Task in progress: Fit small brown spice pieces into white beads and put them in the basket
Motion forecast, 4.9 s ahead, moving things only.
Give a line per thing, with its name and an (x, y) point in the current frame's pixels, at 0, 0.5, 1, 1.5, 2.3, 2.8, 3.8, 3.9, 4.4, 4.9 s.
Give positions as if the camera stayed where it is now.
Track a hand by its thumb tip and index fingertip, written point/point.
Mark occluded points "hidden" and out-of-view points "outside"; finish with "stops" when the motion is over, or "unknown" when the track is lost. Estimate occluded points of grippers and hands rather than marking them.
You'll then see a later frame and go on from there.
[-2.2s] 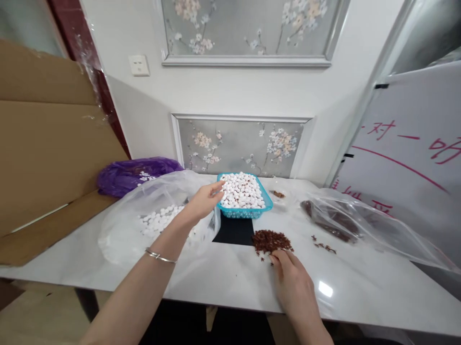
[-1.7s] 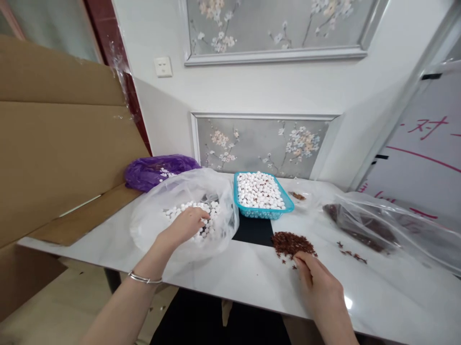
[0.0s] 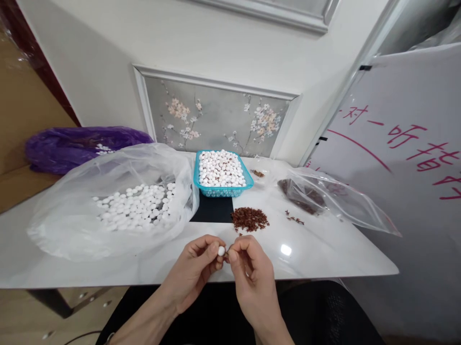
white bead: (221, 251) (222, 250) (223, 263) (221, 261) (215, 260) (212, 260) (214, 266) (214, 266) (219, 262) (218, 268)
small brown spice piece: (227, 254) (230, 254) (231, 264) (228, 264) (222, 264) (223, 267) (219, 268) (219, 268) (219, 268) hidden
left hand: (221, 243)/(223, 251) (224, 255)/(227, 244) (228, 270)/(223, 264) (224, 268)/(221, 261) (214, 257)/(220, 261) (214, 259)/(213, 262) (218, 272)/(215, 269) (218, 273)/(215, 269) (218, 262)/(220, 262) (219, 267)/(215, 242)
right hand: (233, 252)/(232, 261) (237, 253)/(236, 260) (238, 260)/(238, 270) (236, 264)/(235, 275) (229, 267)/(226, 281) (230, 267)/(231, 279) (226, 269)/(225, 278) (224, 269)/(225, 277) (228, 268)/(220, 254) (227, 273)/(210, 265)

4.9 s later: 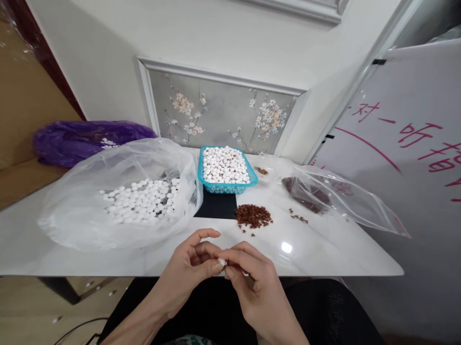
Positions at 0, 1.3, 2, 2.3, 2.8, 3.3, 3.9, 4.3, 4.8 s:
white bead: (222, 263) (219, 252) (222, 264) (221, 219) hidden hidden hidden hidden hidden
white bead: hidden hidden hidden hidden hidden hidden (200, 227) (216, 245) (214, 245)
small brown spice piece: hidden hidden hidden hidden hidden hidden (236, 242) (225, 250) (220, 250)
left hand: (223, 262)/(219, 237) (217, 252)/(218, 246) (223, 262)/(221, 243) (221, 218)/(221, 213) (202, 181)/(210, 176) unknown
right hand: (231, 267)/(215, 259) (234, 259)/(223, 242) (229, 263)/(211, 260) (253, 236)/(244, 225) (255, 233)/(251, 232) (256, 233)/(253, 233) (242, 244)/(238, 245) (231, 252)/(229, 260) (226, 253)/(223, 262)

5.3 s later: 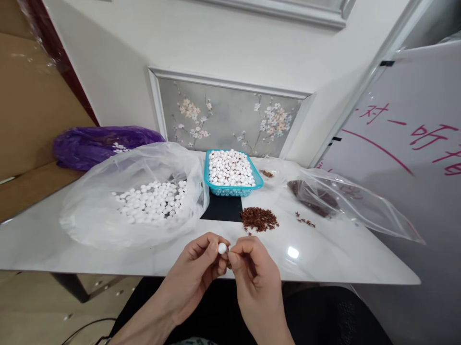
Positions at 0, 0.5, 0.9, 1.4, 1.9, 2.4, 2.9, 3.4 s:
white bead: (222, 248) (225, 249) (223, 247) (224, 251) (229, 253) (223, 255) (188, 264) (192, 263)
small brown spice piece: (228, 250) (229, 250) (227, 252) hidden hidden hidden (191, 269) (196, 268)
left hand: (220, 241)/(226, 251) (222, 242)/(224, 260) (220, 240)/(228, 255) (221, 242)/(224, 262) (227, 247)/(227, 265) (218, 244)/(225, 268) (186, 254)/(200, 263) (189, 254)/(197, 257)
right hand: (234, 255)/(232, 264) (234, 252)/(231, 261) (234, 252)/(226, 238) (232, 254)/(219, 245) (239, 250)/(224, 250) (229, 258)/(218, 248) (225, 255)/(219, 258) (216, 269)/(207, 263)

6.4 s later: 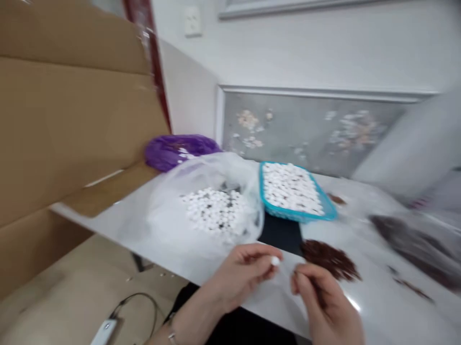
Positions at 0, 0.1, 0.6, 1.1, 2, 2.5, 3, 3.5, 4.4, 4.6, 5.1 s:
white bead: (275, 261) (277, 261) (285, 269) (286, 270) (289, 272) (294, 281) (328, 213) hidden hidden hidden hidden
white bead: hidden hidden hidden hidden hidden hidden hidden hidden (255, 224) (288, 265) (285, 266)
small brown spice piece: hidden hidden hidden hidden hidden hidden hidden hidden hidden (317, 269) (296, 278)
left hand: (279, 262)/(283, 260) (278, 260)/(282, 255) (284, 264)/(288, 269) (285, 268)/(285, 268) (289, 268)/(285, 252) (296, 279)/(294, 264) (287, 268)/(294, 267) (288, 276)/(295, 279) (256, 230)/(258, 225) (288, 268)/(291, 263) (283, 262)/(290, 267)

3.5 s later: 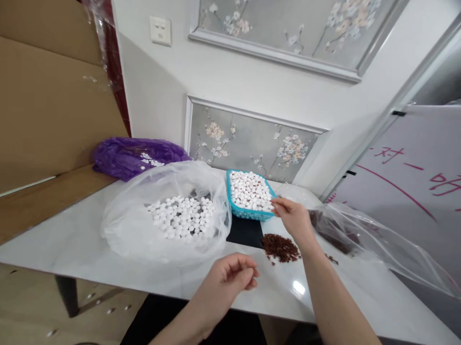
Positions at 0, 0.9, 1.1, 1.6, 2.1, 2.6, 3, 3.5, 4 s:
white bead: hidden (225, 225) (253, 257) (250, 259) (252, 261) (252, 263) (252, 262) (251, 262) (256, 262)
small brown spice piece: hidden hidden (273, 257) (259, 266) (258, 266) (258, 266) (256, 265) (255, 261) hidden
left hand: (253, 265)/(258, 267) (225, 231)/(227, 226) (253, 258)/(254, 254) (249, 256)/(254, 259) (251, 259)/(253, 261) (251, 261)/(254, 263) (251, 259)/(255, 264) (251, 258)/(254, 266) (256, 257)/(252, 252)
right hand: (275, 205)/(270, 202) (280, 261)/(272, 260) (278, 262)/(273, 260) (263, 266)/(260, 275) (263, 265)/(260, 271) (263, 266)/(261, 274) (261, 266)/(258, 275) (257, 263)/(258, 268) (263, 266)/(251, 255)

